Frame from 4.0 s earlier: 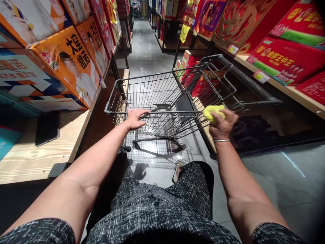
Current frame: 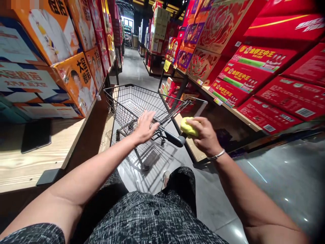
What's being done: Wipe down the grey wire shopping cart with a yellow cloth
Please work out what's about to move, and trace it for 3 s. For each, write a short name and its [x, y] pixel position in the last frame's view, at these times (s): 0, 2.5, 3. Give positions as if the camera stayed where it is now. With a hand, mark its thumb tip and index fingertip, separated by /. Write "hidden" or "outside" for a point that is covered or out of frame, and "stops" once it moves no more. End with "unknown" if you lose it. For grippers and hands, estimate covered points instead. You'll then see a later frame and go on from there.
grey wire shopping cart: [143, 115] [128, 110] [127, 108]
yellow cloth: [188, 127] hidden [138, 116]
left hand: [158, 123]/[155, 112] [142, 137]/[143, 129] [142, 135]/[136, 122]

